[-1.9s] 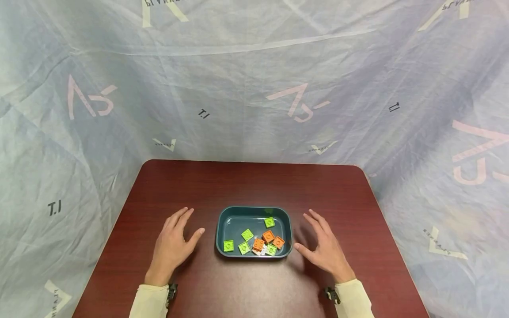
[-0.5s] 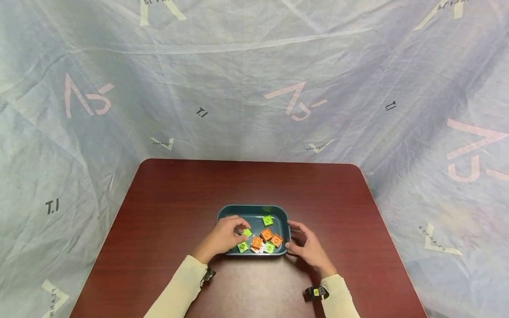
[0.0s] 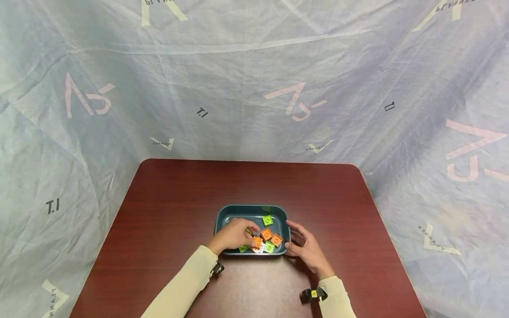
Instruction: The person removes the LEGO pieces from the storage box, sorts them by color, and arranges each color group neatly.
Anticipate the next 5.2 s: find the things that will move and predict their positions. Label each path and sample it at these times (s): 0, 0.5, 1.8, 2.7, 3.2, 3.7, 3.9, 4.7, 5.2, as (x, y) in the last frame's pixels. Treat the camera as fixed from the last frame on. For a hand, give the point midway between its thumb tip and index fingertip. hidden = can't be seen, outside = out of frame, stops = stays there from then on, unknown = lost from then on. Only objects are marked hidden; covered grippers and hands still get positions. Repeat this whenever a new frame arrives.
orange square LEGO piece: (256, 242) (257, 243) (256, 231) (219, 208) (195, 203) (174, 200) (169, 199) (165, 197) (165, 198)
left hand: (259, 239) (259, 242) (257, 232) (219, 211) (194, 204) (174, 200) (168, 199) (165, 197) (164, 198)

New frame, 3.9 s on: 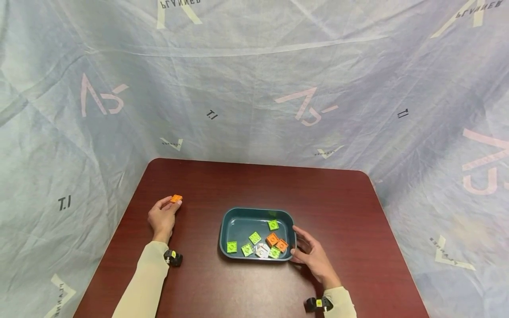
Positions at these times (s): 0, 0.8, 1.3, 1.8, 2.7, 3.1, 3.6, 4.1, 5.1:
left hand: (175, 199) (172, 197) (171, 198) (170, 198) (185, 186) (207, 192) (238, 211) (252, 224) (258, 240)

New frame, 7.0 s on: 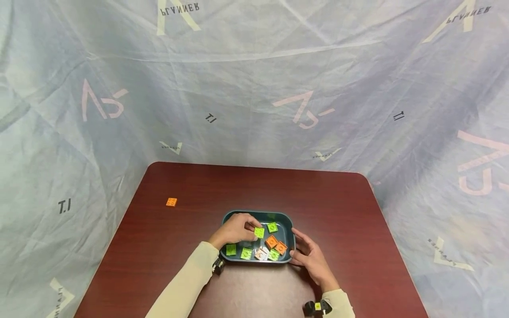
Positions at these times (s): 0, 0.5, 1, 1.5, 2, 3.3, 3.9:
lime green square LEGO piece: (259, 232) (248, 219) (232, 211) (209, 211) (190, 211) (168, 213) (169, 213)
left hand: (261, 234) (249, 220) (231, 213) (208, 213) (189, 212) (166, 214) (167, 214)

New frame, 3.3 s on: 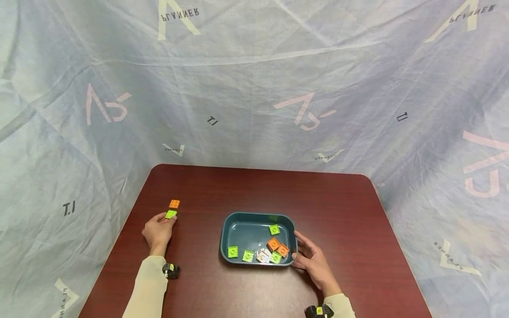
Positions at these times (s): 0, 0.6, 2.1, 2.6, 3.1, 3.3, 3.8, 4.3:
left hand: (169, 216) (170, 216) (219, 211) (245, 221) (265, 231) (271, 235) (276, 241) (276, 245)

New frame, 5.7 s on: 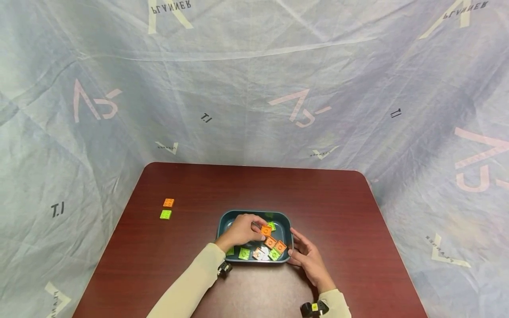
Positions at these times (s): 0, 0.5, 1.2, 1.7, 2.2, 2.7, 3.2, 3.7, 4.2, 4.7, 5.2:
orange square LEGO piece: (266, 231) (257, 222) (238, 205) (228, 202) (219, 201) (204, 200) (189, 203) (185, 203) (181, 203) stops
left hand: (268, 233) (258, 224) (237, 208) (226, 201) (219, 201) (203, 201) (188, 204) (184, 204) (180, 204) stops

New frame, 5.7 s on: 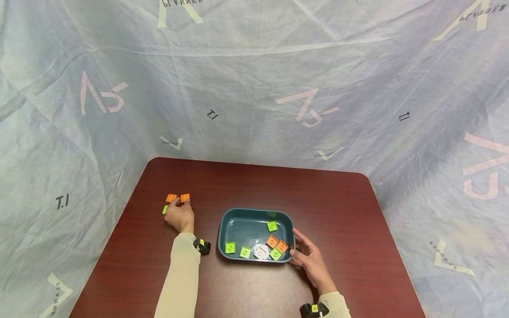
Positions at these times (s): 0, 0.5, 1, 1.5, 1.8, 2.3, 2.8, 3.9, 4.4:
left hand: (183, 199) (183, 199) (188, 195) (211, 198) (226, 205) (251, 221) (266, 239) (264, 255) (266, 255)

